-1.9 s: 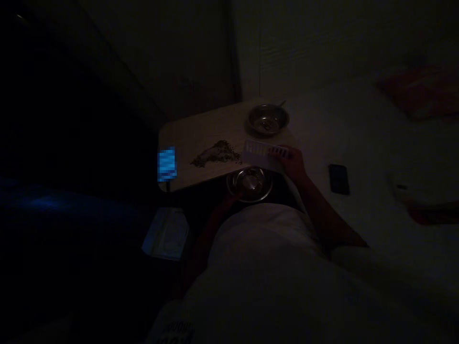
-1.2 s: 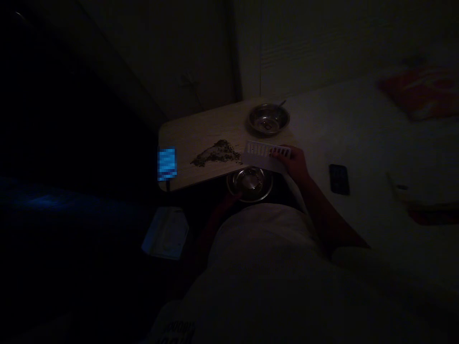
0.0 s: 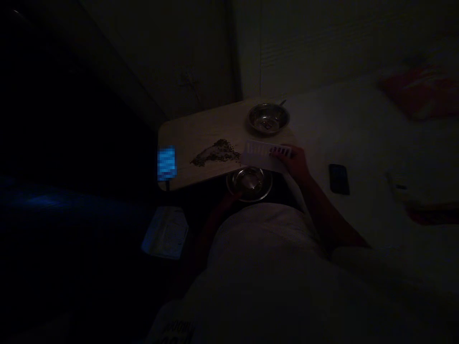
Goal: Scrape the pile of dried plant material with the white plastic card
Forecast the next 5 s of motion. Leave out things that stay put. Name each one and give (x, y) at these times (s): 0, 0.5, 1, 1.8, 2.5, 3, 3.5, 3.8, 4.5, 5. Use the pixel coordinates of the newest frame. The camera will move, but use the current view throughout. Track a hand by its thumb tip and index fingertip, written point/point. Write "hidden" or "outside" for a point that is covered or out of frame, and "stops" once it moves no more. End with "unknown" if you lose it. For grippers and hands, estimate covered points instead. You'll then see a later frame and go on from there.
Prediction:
white slotted plastic card: (266, 157) (265, 158) (266, 157) (263, 158) (266, 155) (265, 157) (260, 166) (256, 176) stops
left hand: (242, 192)/(240, 182) (242, 193)/(241, 183) (243, 192)/(240, 183) (243, 192)/(240, 182) (243, 193)/(239, 182) (243, 192)/(238, 182) (244, 193)/(241, 184) (245, 193)/(243, 185) (238, 194)/(232, 182) (193, 179)/(180, 171)
right hand: (273, 154)/(274, 153) (273, 155)/(273, 153) (274, 154)/(274, 152) (271, 156)/(271, 154) (273, 153)/(273, 151) (272, 154)/(272, 152) (271, 162)/(270, 162) (267, 171)/(266, 171) stops

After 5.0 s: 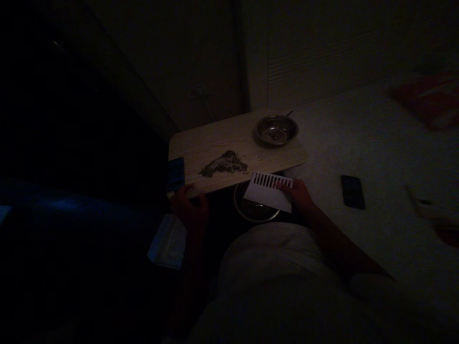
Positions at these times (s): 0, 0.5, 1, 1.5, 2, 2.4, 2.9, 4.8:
white slotted plastic card: (269, 192) (269, 192) (269, 192) (269, 191) (276, 176) (280, 169) (274, 178) (281, 161)
left hand: (202, 194)/(190, 186) (191, 181)/(174, 171) (222, 201)/(215, 196) (246, 209)/(244, 199) (243, 210)/(241, 198) stops
right hand: (278, 185)/(278, 187) (277, 186)/(278, 187) (278, 185)/(278, 187) (279, 185)/(278, 187) (289, 174)/(287, 174) (293, 167)/(293, 166) (281, 172)/(281, 171) (289, 159)/(288, 157)

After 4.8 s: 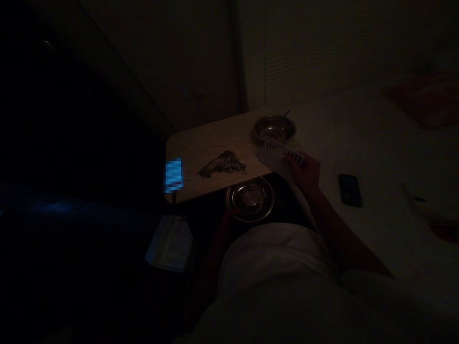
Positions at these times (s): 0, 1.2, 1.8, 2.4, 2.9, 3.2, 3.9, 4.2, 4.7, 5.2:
right hand: (287, 158)/(286, 157) (282, 161)/(280, 157) (283, 162)/(280, 159) (282, 165)/(278, 162) (284, 164)/(280, 161) (283, 167)/(278, 164) (287, 160)/(286, 160) (288, 155)/(288, 155) (285, 155)/(284, 153) (284, 156)/(283, 153)

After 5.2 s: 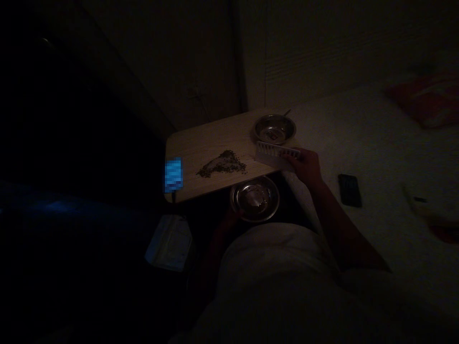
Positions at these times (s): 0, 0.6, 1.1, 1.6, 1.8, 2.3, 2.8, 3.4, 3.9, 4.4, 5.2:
white slotted plastic card: (276, 156) (274, 158) (273, 161) (275, 164) (273, 164) (276, 166) (273, 153) (266, 163) (266, 162) (230, 170) (211, 165)
shiny steel bowl: (255, 199) (255, 199) (255, 199) (254, 198) (254, 198) (255, 198) (255, 198) (255, 200) (252, 200) (248, 200) (234, 201)
left hand: (244, 210)/(241, 194) (244, 210)/(241, 195) (244, 210)/(241, 194) (244, 209)/(241, 195) (244, 209)/(241, 194) (243, 209)/(240, 192) (244, 209)/(241, 195) (245, 209)/(242, 196) (241, 208)/(237, 195) (238, 209)/(235, 195) (229, 215)/(222, 200)
right hand: (284, 156)/(283, 152) (283, 157)/(281, 154) (281, 161)/(279, 157) (284, 164)/(281, 160) (283, 164)/(279, 161) (284, 165)/(282, 162) (279, 155)/(278, 152) (273, 161)/(273, 159) (272, 160)/(274, 159) (235, 164)/(239, 161) (214, 160)/(217, 157)

